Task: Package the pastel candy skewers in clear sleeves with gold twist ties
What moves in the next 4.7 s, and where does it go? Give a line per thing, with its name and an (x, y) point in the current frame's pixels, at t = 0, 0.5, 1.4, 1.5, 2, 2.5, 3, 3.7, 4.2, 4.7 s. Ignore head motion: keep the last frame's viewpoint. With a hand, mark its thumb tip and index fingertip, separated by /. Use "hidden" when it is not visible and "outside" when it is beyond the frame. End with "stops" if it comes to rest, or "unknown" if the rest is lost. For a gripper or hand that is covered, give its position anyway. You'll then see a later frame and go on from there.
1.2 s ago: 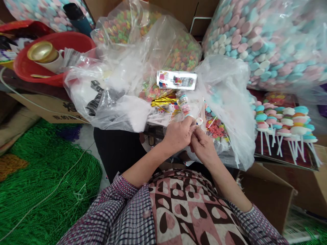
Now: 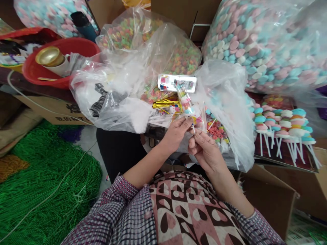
pastel candy skewer in clear sleeve: (186, 104) (192, 105) (183, 107) (192, 113) (205, 114) (162, 97) (137, 94) (159, 98) (177, 100) (186, 100)
gold twist tie: hidden hidden hidden hidden hidden hidden hidden (168, 112) (172, 114) (178, 117)
left hand: (193, 117)/(193, 127) (196, 120)/(193, 129) (194, 117)/(190, 128) (200, 125)/(190, 138) (194, 127)/(189, 131) (163, 108)/(164, 114) (144, 100)/(147, 108) unknown
right hand: (195, 133)/(190, 134) (197, 131)/(193, 134) (205, 128)/(200, 131) (220, 121)/(211, 113) (196, 115)/(200, 108) (168, 107)/(166, 108) (168, 108)/(168, 109) (173, 115)/(172, 115) (172, 115)/(177, 119) (177, 116)/(179, 118)

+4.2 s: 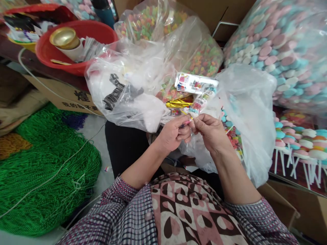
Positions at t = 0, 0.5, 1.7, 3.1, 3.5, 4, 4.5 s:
pastel candy skewer in clear sleeve: (200, 103) (211, 105) (199, 102) (275, 226) hidden hidden hidden
gold twist tie: (191, 117) (198, 121) (198, 120) hidden hidden hidden hidden
left hand: (191, 115)/(191, 126) (197, 117)/(197, 130) (175, 97)/(202, 122) (184, 107)/(179, 104) (184, 103)/(181, 104) (182, 104)/(179, 105) (182, 107)/(178, 106)
right hand: (192, 118)/(194, 123) (198, 120)/(198, 122) (209, 119)/(204, 122) (285, 225)/(290, 234) (301, 220)/(300, 219) (262, 157)/(254, 153) (220, 126)/(214, 124)

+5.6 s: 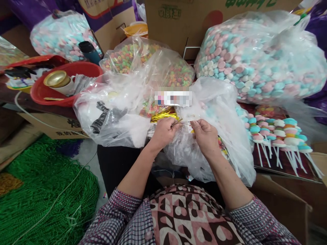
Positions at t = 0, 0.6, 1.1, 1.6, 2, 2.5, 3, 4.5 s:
clear printed sleeve: (184, 127) (185, 128) (190, 131) (203, 137) (211, 141) (202, 131) (191, 130) (204, 141)
pink-tipped pastel candy skewer: hidden hidden hidden hidden hidden hidden (264, 126) (234, 109)
left hand: (181, 123)/(176, 129) (175, 115)/(177, 119) (191, 131)/(187, 130) (208, 140)/(202, 142) (213, 137)/(202, 145) (201, 129)/(200, 129) (192, 125)/(190, 128) (201, 137)/(202, 138)
right hand: (191, 121)/(192, 130) (196, 124)/(199, 134) (201, 125)/(204, 139) (219, 133)/(215, 140) (273, 136)/(261, 142) (273, 139)/(266, 140) (274, 152)/(268, 149) (235, 144)/(229, 145)

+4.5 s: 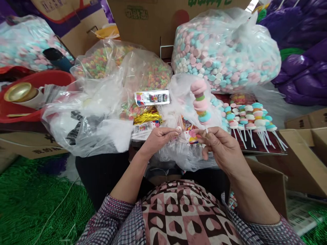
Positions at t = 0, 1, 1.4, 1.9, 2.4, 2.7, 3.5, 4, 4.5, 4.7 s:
clear printed sleeve: (186, 136) (179, 140) (184, 140) (178, 141) (179, 131) (177, 121) (173, 120) (169, 116) (163, 115) (169, 119)
pink-tipped pastel candy skewer: (201, 102) (199, 132) (199, 140) (192, 145) (190, 136) (186, 129) (177, 126) (171, 119) (165, 117) (169, 119)
left hand: (179, 133)/(182, 133) (172, 133)/(175, 135) (177, 134)/(180, 134) (178, 129)/(184, 126) (172, 115)/(186, 121) (170, 122)/(189, 114) (178, 109)/(181, 116) (182, 125)/(182, 124) (180, 131)/(176, 142) (175, 130)/(175, 134)

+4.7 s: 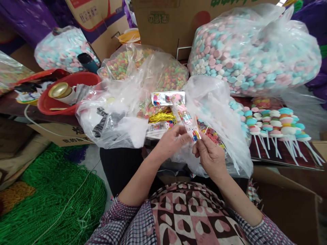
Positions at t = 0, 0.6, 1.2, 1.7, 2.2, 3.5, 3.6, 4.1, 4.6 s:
clear printed sleeve: (186, 119) (172, 116) (197, 128) (192, 123) (137, 107) (162, 114) (164, 114) (173, 115) (169, 113)
pink-tipped pastel candy skewer: (186, 119) (172, 117) (197, 128) (191, 125) (137, 108) (162, 115) (164, 115) (173, 116) (169, 115)
gold twist tie: hidden hidden hidden hidden hidden (163, 126) (165, 126) (171, 127) (168, 125)
left hand: (193, 130)/(191, 134) (187, 123)/(191, 121) (205, 151)/(195, 161) (189, 138)/(188, 146) (140, 115)/(145, 123) (163, 122)/(163, 129) (163, 122)/(164, 131) (169, 126)/(169, 136) (168, 125)/(169, 133)
right hand: (197, 140)/(191, 131) (186, 144)/(180, 142) (186, 136)/(185, 129) (185, 131)/(189, 125) (165, 116)/(162, 117) (167, 127)/(166, 128) (166, 127)/(168, 129) (170, 127)/(171, 129) (170, 127)/(168, 128)

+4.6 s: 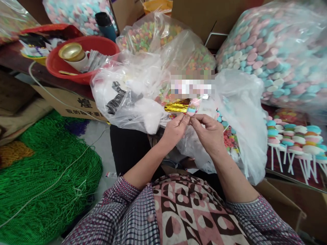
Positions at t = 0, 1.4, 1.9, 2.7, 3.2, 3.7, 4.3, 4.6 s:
clear printed sleeve: (195, 103) (241, 164) hidden hidden hidden hidden hidden hidden
pink-tipped pastel candy skewer: (194, 105) (244, 165) hidden hidden hidden hidden hidden hidden
clear printed sleeve: hidden hidden hidden (205, 126) (211, 129) (227, 136) (230, 131) (223, 123)
left hand: (190, 115)/(189, 125) (226, 158)/(239, 151) (180, 114)/(177, 113) (207, 123)/(201, 121) (207, 121)/(197, 131) (224, 129)/(211, 139) (222, 126)/(216, 130) (217, 118)/(209, 121)
right hand: (193, 119)/(189, 120) (250, 169)/(245, 174) unknown

